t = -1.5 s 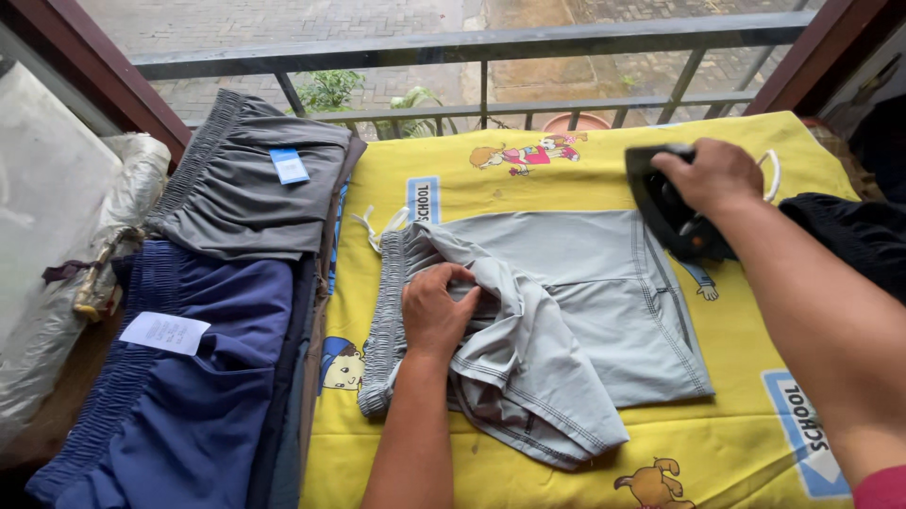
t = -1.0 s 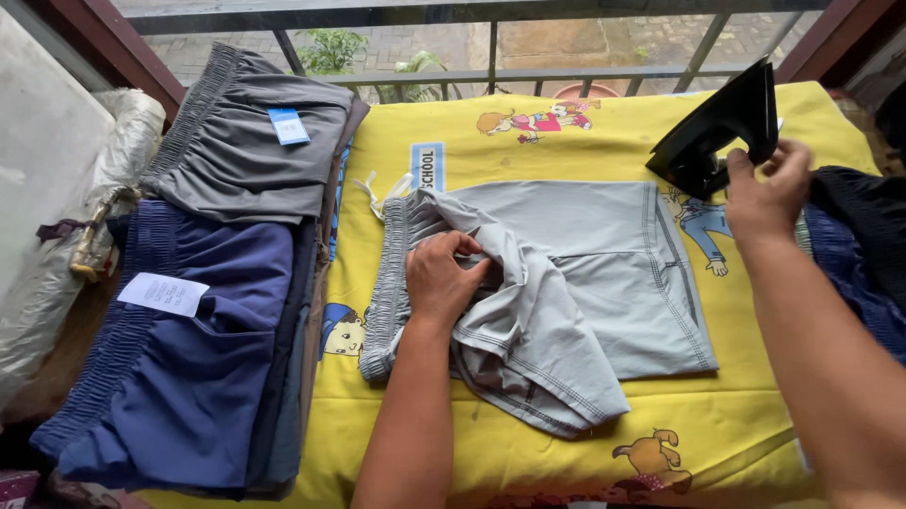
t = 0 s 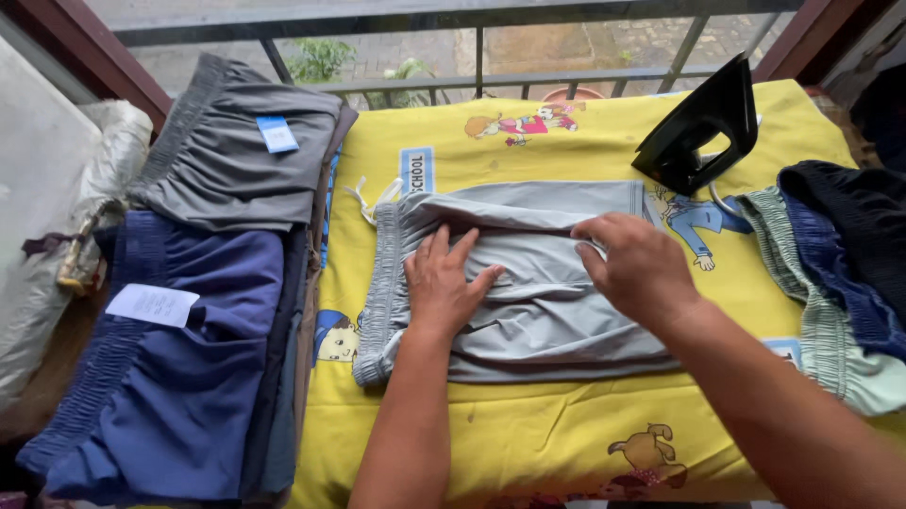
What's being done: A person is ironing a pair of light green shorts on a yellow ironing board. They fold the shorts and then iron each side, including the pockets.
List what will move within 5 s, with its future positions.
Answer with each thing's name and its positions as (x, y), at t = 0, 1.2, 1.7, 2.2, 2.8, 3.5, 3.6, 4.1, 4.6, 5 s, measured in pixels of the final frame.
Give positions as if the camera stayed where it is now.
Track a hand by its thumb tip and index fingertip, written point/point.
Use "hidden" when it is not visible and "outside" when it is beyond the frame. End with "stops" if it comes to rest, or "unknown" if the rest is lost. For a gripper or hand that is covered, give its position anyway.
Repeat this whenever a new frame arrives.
black clothes iron: (702, 133) (702, 133) (702, 133) (702, 133) (702, 133) (702, 133) (702, 133) (694, 123) (559, 292) (590, 302)
light grey-green shorts with black logo: (521, 283) (521, 285) (539, 280) (532, 187) (538, 248) (527, 266) stops
left hand: (499, 271)/(474, 234) (530, 266)/(509, 227) (427, 215)/(420, 178) (383, 115)/(393, 99) (386, 334)/(410, 321) (557, 346)/(523, 263) (562, 351)/(524, 265) (521, 335)/(462, 276) (522, 346)/(452, 277) (522, 351)/(453, 282)
right hand: (582, 249)/(576, 234) (547, 257)/(552, 225) (604, 209)/(595, 174) (669, 119)/(646, 103) (672, 314)/(637, 304) (583, 287)/(602, 235) (605, 258)/(622, 227) (709, 117)/(730, 125) (530, 259)/(564, 250) (563, 265)/(593, 246)

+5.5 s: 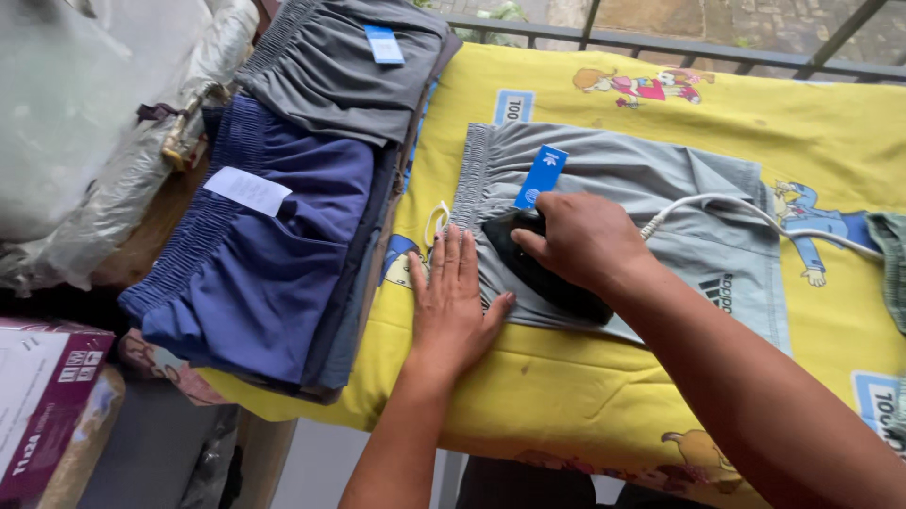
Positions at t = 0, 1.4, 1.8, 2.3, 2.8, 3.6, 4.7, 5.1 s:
black clothes iron: (546, 264) (727, 300) (778, 267) (778, 212) (644, 165) (521, 131) (705, 167) (797, 211)
left hand: (511, 300)/(468, 236) (599, 317)/(557, 250) (668, 286)/(651, 212) (681, 310)/(653, 216) (677, 315)/(669, 245) (696, 346)/(686, 247) (701, 326)/(679, 291) (682, 346)/(672, 340)
right hand: (517, 234)/(547, 227) (680, 264)/(708, 256) (723, 243)/(765, 239) (750, 213)/(775, 202) (624, 179)/(640, 153) (494, 138)/(527, 124) (664, 154)/(693, 151) (760, 171)/(801, 182)

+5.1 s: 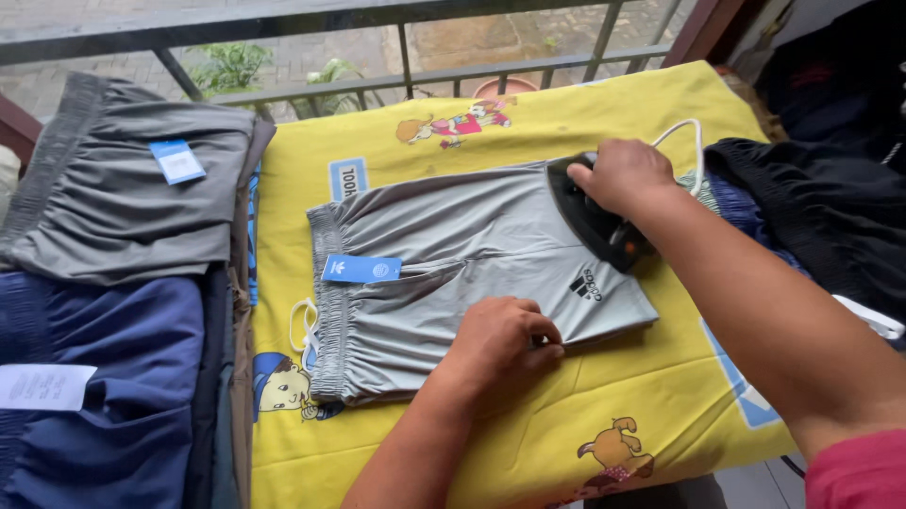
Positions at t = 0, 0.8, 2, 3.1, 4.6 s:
black clothes iron: (597, 209) (633, 291) (550, 289) (611, 251) (612, 308)
left hand: (562, 353)/(553, 350) (431, 232)/(438, 230) (376, 342)/(348, 288) (403, 389)/(356, 316) (431, 224)/(400, 215)
right hand: (570, 170)/(605, 168) (599, 251)/(631, 250) (518, 296)/(555, 283) (582, 242)/(615, 226) (602, 276)/(637, 274)

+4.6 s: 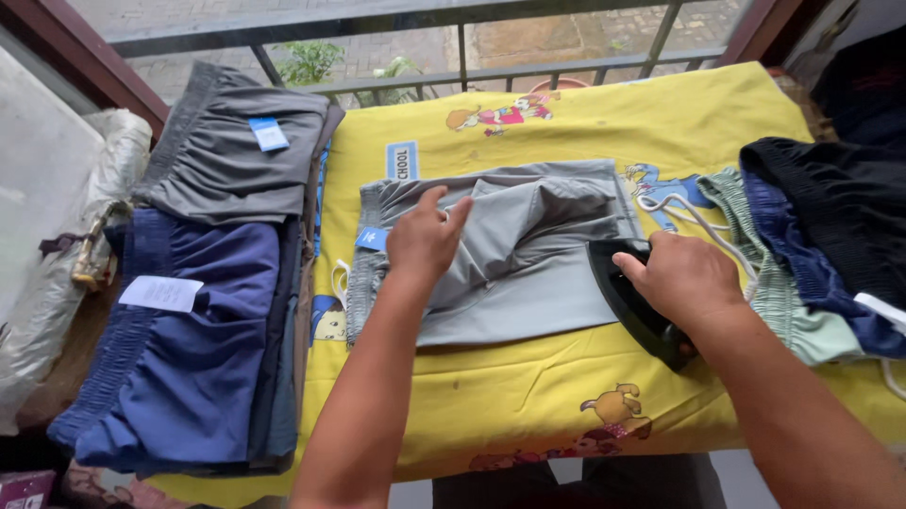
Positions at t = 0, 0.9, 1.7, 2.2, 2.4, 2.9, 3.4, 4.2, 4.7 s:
black clothes iron: (640, 300) (628, 309) (641, 306) (557, 234) (566, 206) (577, 219) (577, 219) (512, 195) (485, 196)
light grey-green shorts with black logo: (498, 254) (507, 259) (504, 245) (504, 245) (504, 245) (516, 266) (515, 258) (509, 258) (501, 254)
left hand: (469, 200)/(444, 193) (385, 196)/(394, 180) (426, 204)/(406, 186) (514, 295)/(512, 264) (559, 334)/(555, 318) (433, 200)/(426, 194) (415, 188)/(417, 186) (402, 190)/(416, 177) (380, 186)/(385, 190)
right hand: (622, 258)/(658, 260) (587, 186)/(599, 167) (594, 264)/(619, 233) (533, 212)/(538, 192) (546, 187)/(553, 166) (569, 165)/(559, 153) (545, 174)/(548, 165) (489, 184)/(505, 168) (465, 196)/(475, 179)

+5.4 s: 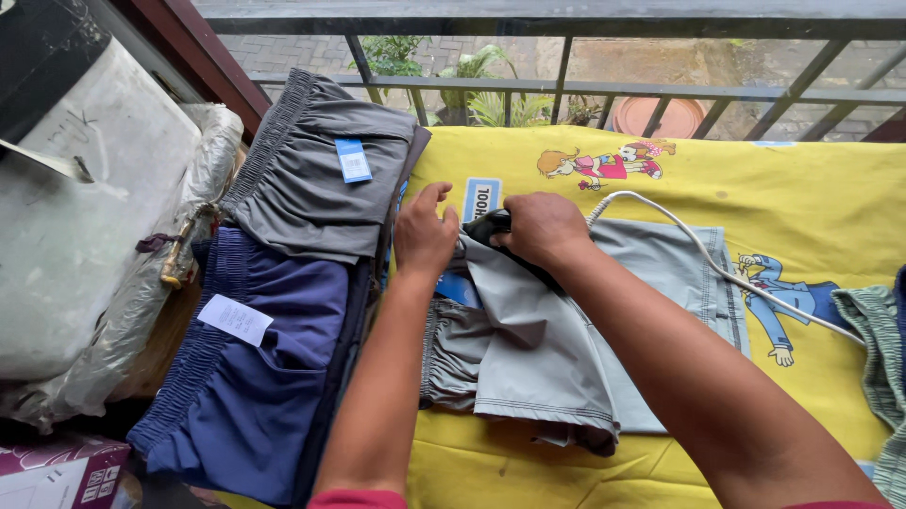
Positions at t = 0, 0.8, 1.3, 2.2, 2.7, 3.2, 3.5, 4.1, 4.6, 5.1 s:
black clothes iron: (512, 243) (733, 274) (849, 196) (897, 254) stops
light grey-green shorts with black logo: (578, 328) (578, 328) (587, 327) (573, 315) (577, 315) (594, 317) (619, 243) (611, 325) stops
left hand: (449, 210)/(450, 187) (497, 299)/(477, 284) (533, 362)/(519, 360) (664, 455)/(666, 425) (573, 425)/(601, 396) (521, 367)/(544, 353) (486, 250)/(510, 233) (495, 390)/(530, 371) (504, 307)/(475, 271) (597, 351)/(581, 296)
right hand: (497, 241)/(513, 223) (717, 246)/(752, 240) (876, 175)/(880, 197) (692, 301)/(714, 280) (583, 261)/(590, 215) (637, 242)/(630, 223) (727, 162)/(740, 155) (730, 340)/(730, 313) (658, 310)/(702, 276) (659, 296)/(672, 254)

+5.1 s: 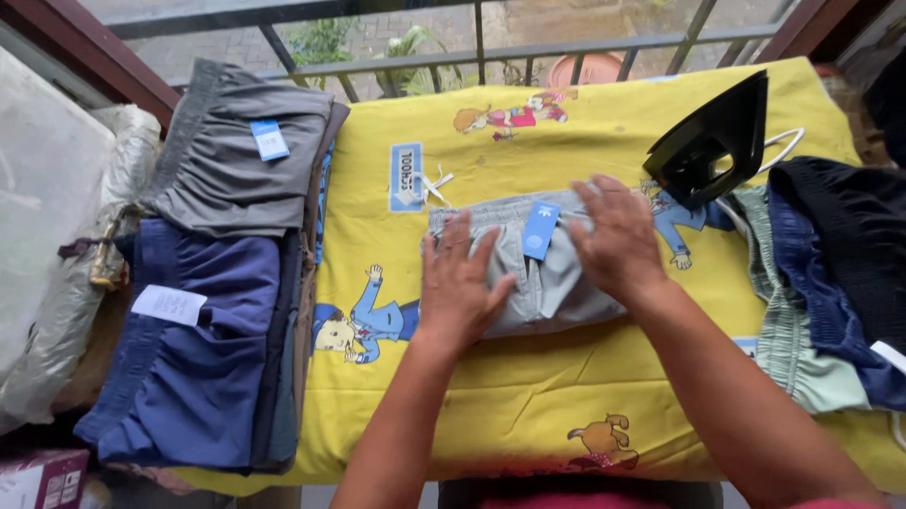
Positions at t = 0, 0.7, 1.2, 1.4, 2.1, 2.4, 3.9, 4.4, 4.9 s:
black clothes iron: (712, 143) (712, 143) (721, 135) (709, 132) (571, 255) (590, 248) (548, 242) (450, 256) (517, 242)
left hand: (516, 278)/(497, 231) (526, 274)/(488, 214) (558, 255)/(525, 217) (556, 254)/(549, 219) (540, 290)/(501, 234) (540, 291)/(501, 236) (475, 310)/(439, 264) (420, 299)/(414, 268) (519, 315)/(490, 267)
right hand: (569, 222)/(576, 183) (564, 232)/(575, 194) (698, 169)/(762, 145) (709, 134)/(738, 146) (554, 224)/(589, 222) (583, 213)/(618, 213) (542, 198)/(583, 195) (459, 198)/(502, 192) (516, 181)/(566, 185)

